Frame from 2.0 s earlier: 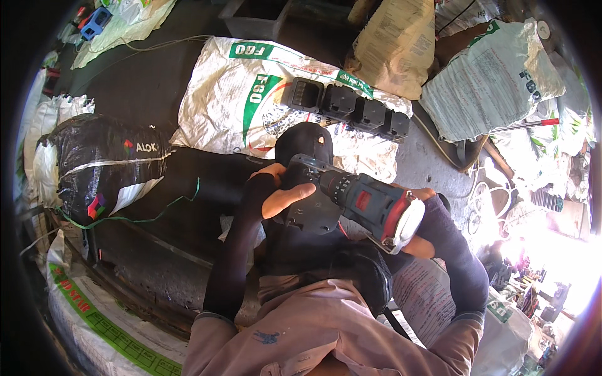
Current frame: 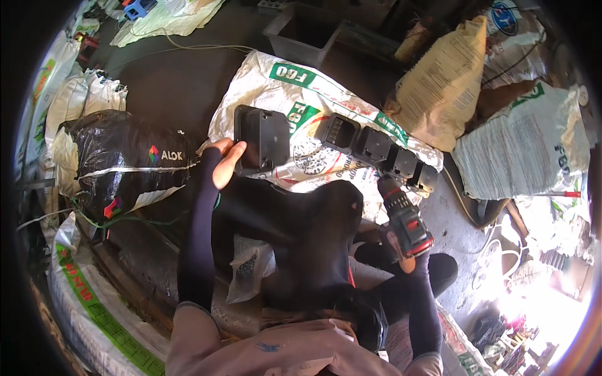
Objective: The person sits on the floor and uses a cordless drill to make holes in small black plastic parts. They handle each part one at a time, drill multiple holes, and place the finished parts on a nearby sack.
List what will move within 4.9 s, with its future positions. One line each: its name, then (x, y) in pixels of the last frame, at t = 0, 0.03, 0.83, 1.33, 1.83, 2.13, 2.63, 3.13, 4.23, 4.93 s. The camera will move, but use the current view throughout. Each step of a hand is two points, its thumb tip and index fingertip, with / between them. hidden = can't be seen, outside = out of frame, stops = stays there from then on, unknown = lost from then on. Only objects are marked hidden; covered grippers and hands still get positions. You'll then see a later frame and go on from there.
cordless drill: (404, 221) (405, 222) (411, 234) (406, 240) (395, 225) (380, 206) (393, 207) (426, 248) (401, 307) (389, 308)
black plastic box part: (262, 140) (258, 134) (267, 136) (245, 128) (241, 122) stops
black plastic box part: (340, 133) (340, 133) (340, 133) (340, 133) (340, 133) (340, 132) (335, 129) (329, 232) (334, 241) (334, 241)
left hand: (243, 142)/(232, 160) (246, 139)/(235, 154) (282, 156)/(265, 151) (258, 146)/(243, 143) (322, 152)/(313, 139) (336, 158)/(330, 140) (322, 129)/(315, 132) (295, 199)/(286, 211) (319, 257)/(344, 234) (320, 239)/(337, 234)
right hand: (390, 238)/(401, 218) (390, 237)/(399, 220) (392, 244)/(396, 236) (386, 250)/(391, 243) (380, 233)/(389, 225) (368, 217)/(372, 208) (382, 216)/(389, 205) (411, 265)/(419, 251) (391, 318)/(399, 297) (376, 332)/(392, 292)

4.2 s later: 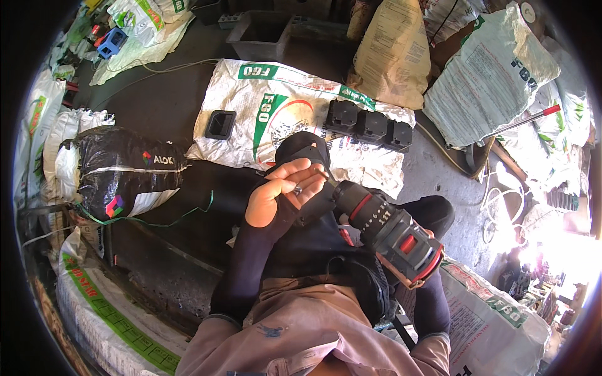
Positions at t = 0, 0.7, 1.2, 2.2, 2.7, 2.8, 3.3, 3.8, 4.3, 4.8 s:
cordless drill: (390, 233) (378, 236) (377, 235) (370, 235) (356, 207) (350, 204) (354, 182) (354, 180) (362, 186) (375, 207)
left hand: (290, 190)/(307, 163) (286, 171)/(302, 166) (284, 175)/(295, 179) (278, 172)/(297, 180) (288, 189)/(280, 184) (298, 190)/(290, 186) (310, 190)/(295, 183) (313, 191)/(298, 184) (314, 192)/(298, 186) (296, 169)/(290, 167)
right hand: (385, 248)/(385, 222) (373, 267)/(376, 219) (373, 262)/(374, 227) (365, 262)/(365, 224) (365, 242)/(355, 188) (358, 237)/(353, 186) (364, 226)/(354, 176) (365, 218)/(354, 176) (375, 210)/(367, 176) (382, 237)/(374, 187)

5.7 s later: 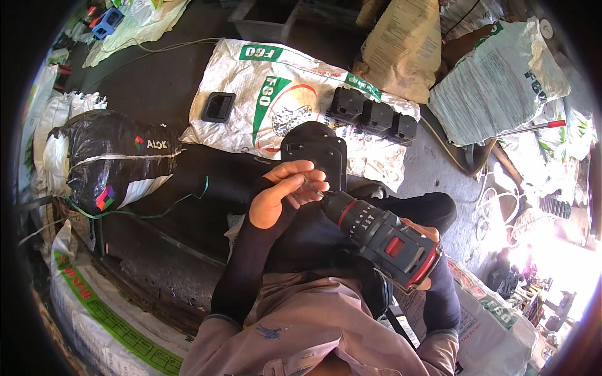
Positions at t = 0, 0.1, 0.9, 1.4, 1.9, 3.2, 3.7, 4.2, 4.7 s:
cordless drill: (384, 238) (384, 238) (383, 243) (383, 252) (367, 252) (351, 251) (377, 244) (383, 243) (382, 240)
left hand: (296, 178)/(308, 165) (296, 176)/(306, 165) (298, 174)/(304, 169) (277, 176)/(277, 191) (313, 188)/(311, 183) (318, 189)/(314, 180) (278, 168)/(288, 182) (271, 187)/(285, 164) (290, 191)/(301, 171)
right hand: (384, 271)/(385, 230) (384, 270)/(384, 226) (380, 264)/(382, 221) (388, 274)/(385, 231) (380, 280)/(370, 226) (372, 270)/(359, 221) (384, 269)/(376, 222) (377, 268)/(379, 222) (381, 272)/(383, 237)

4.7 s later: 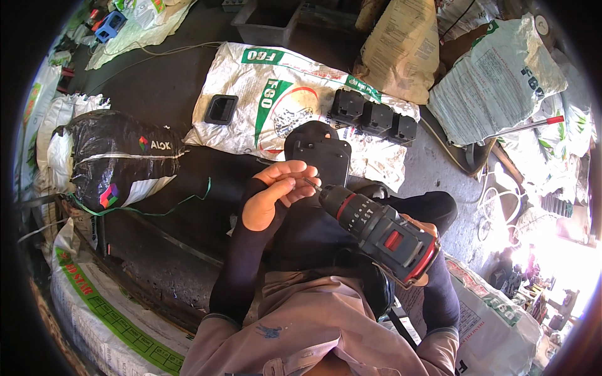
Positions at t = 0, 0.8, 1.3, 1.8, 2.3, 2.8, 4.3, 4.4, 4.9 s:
cordless drill: (382, 232) (387, 233) (389, 233) (388, 234) (404, 230) (377, 243) (389, 246) (396, 234) (384, 231)
left hand: (291, 186)/(302, 166) (296, 183)/(296, 172) (290, 176)/(300, 180) (296, 174)/(304, 186) (295, 179)/(289, 186) (317, 182)/(312, 184) (301, 183)/(296, 190) (285, 180)/(286, 187) (273, 174)/(281, 156)
right hand: (382, 264)/(383, 229) (385, 264)/(385, 224) (392, 271)/(387, 225) (393, 273)/(386, 223) (403, 260)/(401, 222) (386, 274)/(379, 223) (396, 267)/(390, 220) (399, 261)/(398, 214) (384, 259)/(384, 219)

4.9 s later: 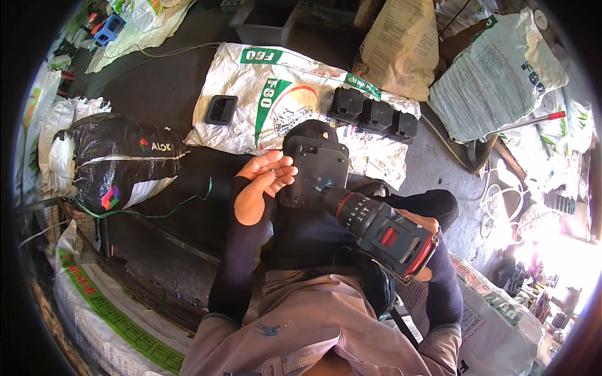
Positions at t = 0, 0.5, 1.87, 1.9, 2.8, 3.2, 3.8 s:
cordless drill: (381, 230) (383, 228) (383, 241) (383, 241) (370, 174) (368, 174) (357, 170)
left hand: (271, 174)/(278, 155) (282, 173)/(289, 156) (295, 184)/(305, 197) (295, 184)/(305, 196) (319, 168)/(316, 156) (321, 171)/(309, 157) (325, 175)/(306, 163)
right hand: (382, 258)/(382, 218) (379, 259)/(378, 213) (383, 267)/(380, 225) (384, 268)/(380, 224) (379, 207)/(372, 179) (381, 212)/(371, 173) (362, 209)/(353, 163)

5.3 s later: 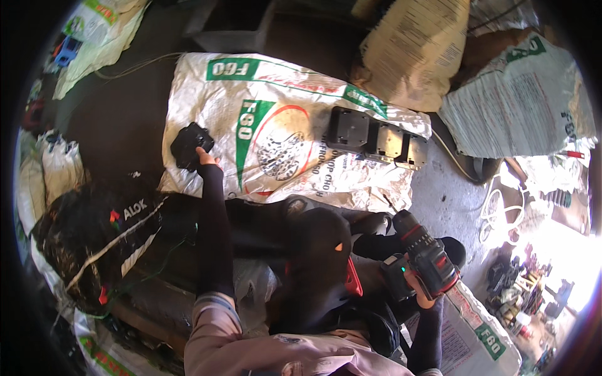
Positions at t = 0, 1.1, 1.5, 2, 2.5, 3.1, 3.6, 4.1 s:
cordless drill: (423, 256) (423, 256) (432, 267) (423, 286) (426, 284) (396, 311) (390, 329) (383, 328)
black plastic box part: (350, 128) (336, 125) (346, 286) (328, 304) stops
left hand: (201, 145)/(212, 155) (348, 135)/(316, 101) (344, 312)/(313, 262) (304, 298)/(271, 271) (265, 274)/(269, 255) (289, 300)/(290, 287) (304, 311)/(303, 297) (308, 302)/(304, 287)
right hand: (403, 275)/(411, 258) (404, 267)/(412, 254) (407, 279)/(415, 269) (399, 299)/(408, 289) (403, 295)/(409, 288) (393, 325)/(398, 307) (389, 354)/(388, 318) (382, 346)/(388, 324)

